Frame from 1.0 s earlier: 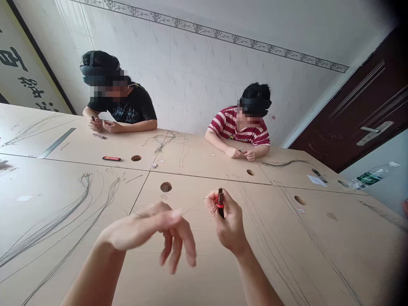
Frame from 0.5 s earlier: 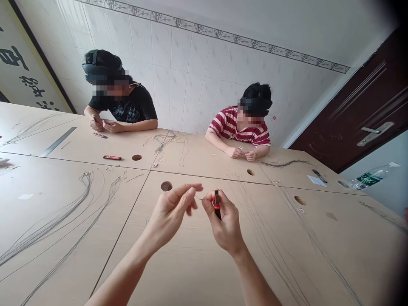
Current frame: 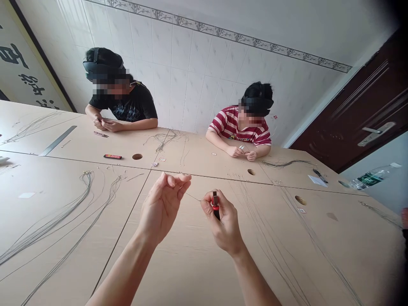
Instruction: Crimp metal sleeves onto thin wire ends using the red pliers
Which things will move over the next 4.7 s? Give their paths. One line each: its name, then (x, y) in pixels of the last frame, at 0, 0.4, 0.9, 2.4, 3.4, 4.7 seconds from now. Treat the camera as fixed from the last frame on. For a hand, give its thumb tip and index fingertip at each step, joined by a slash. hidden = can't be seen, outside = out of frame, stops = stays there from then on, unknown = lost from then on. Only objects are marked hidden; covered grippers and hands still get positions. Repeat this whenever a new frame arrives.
red-handled pliers: (215, 205) (213, 206) (210, 209) (200, 203) (201, 204) (205, 205)
thin metal wire: (193, 197) (199, 200) (194, 207) (192, 197) (192, 204) (190, 205)
left hand: (166, 171)/(172, 187) (192, 193)/(195, 205) (188, 204)/(189, 215) (191, 195)/(189, 204) (187, 202)/(178, 214) (186, 202)/(183, 220)
right hand: (204, 201)/(206, 210) (203, 201)/(205, 209) (199, 205)/(202, 212) (199, 206)/(197, 206) (198, 202)/(200, 211) (194, 205)/(191, 211)

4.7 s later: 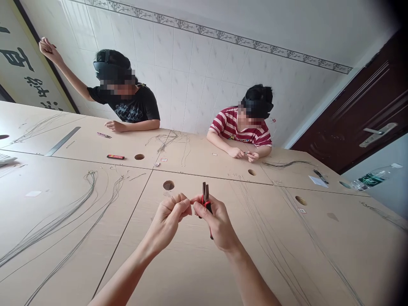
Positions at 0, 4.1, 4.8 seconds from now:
red-handled pliers: (206, 202) (222, 166) (225, 182)
thin metal wire: (192, 202) (234, 207) (239, 220)
right hand: (195, 202)/(193, 208) (221, 173)/(222, 172) (224, 185)/(221, 181)

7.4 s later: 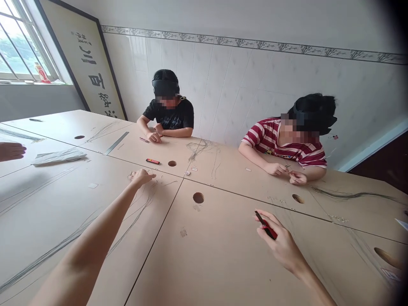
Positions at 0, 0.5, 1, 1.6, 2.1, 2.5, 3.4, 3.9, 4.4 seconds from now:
red-handled pliers: (267, 227) (274, 241) (271, 241) (260, 255) (255, 240) (252, 234) (276, 226) (329, 228) (295, 235)
thin metal wire: hidden hidden hidden (148, 205) (169, 262) (149, 268) (176, 258) (181, 302) (221, 304)
right hand: (258, 225)/(252, 216) (265, 238)/(259, 226) (262, 240)/(255, 227) (247, 247)/(240, 248) (245, 221)/(238, 227) (239, 224)/(234, 229) (265, 216)/(266, 218) (313, 219)/(317, 224) (280, 235)/(280, 243)

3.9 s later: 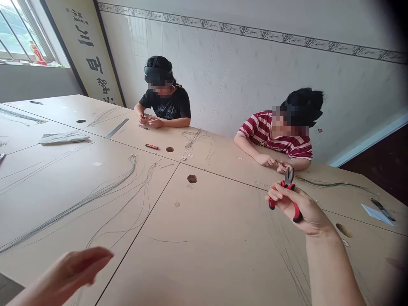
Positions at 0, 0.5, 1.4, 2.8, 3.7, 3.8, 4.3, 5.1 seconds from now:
red-handled pliers: (286, 191) (260, 196) (241, 191) (238, 185) (238, 188) (236, 188) (236, 188) (239, 189)
thin metal wire: (172, 241) (200, 238) (205, 235) stops
right hand: (275, 185)/(279, 190) (249, 196)/(249, 203) (231, 190)/(229, 198) (226, 182)/(225, 186) (226, 183)/(225, 192) (224, 185)/(224, 194) (225, 185)/(222, 191) (226, 184)/(224, 189)

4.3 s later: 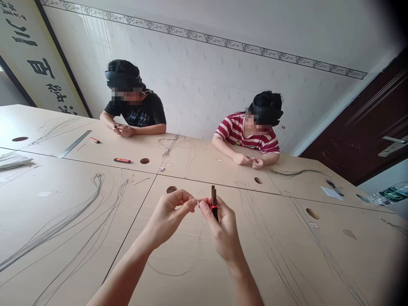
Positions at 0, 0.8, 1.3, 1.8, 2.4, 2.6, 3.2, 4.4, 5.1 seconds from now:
red-handled pliers: (214, 203) (217, 204) (215, 203) (210, 213) (213, 207) (214, 207) (215, 208) stops
left hand: (199, 199)/(195, 210) (201, 195)/(200, 206) (193, 194)/(194, 196) (198, 209)/(199, 219) (199, 201)/(196, 211) stops
right hand: (201, 202)/(200, 210) (203, 201)/(202, 207) (204, 201)/(206, 210) (201, 212)/(205, 221) (202, 205)/(204, 215) (203, 205)/(205, 215) (203, 205)/(205, 214) (206, 203)/(208, 214) (205, 204)/(208, 215)

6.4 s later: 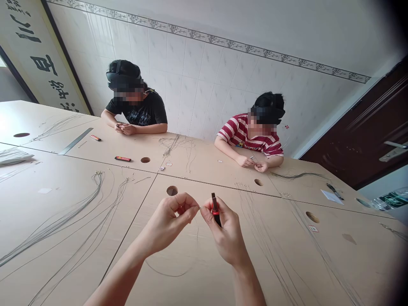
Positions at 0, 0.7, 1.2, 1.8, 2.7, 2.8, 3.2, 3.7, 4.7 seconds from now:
red-handled pliers: (215, 210) (219, 212) (225, 224) (231, 233) (244, 243) (245, 250) (241, 250) (222, 302) (235, 202)
thin metal wire: (178, 275) (179, 280) (182, 286) (184, 299) outside outside outside outside (210, 217)
left hand: (196, 207)/(195, 217) (201, 210)/(202, 219) (208, 221)/(203, 231) (216, 238)/(207, 249) unknown
right hand: (203, 207)/(206, 217) (206, 209)/(210, 219) (210, 221)/(211, 230) (218, 234)/(222, 245) (229, 239)/(230, 247) (227, 247)/(229, 256) (225, 241)/(223, 247) (214, 283)/(208, 291) (225, 192)/(219, 200)

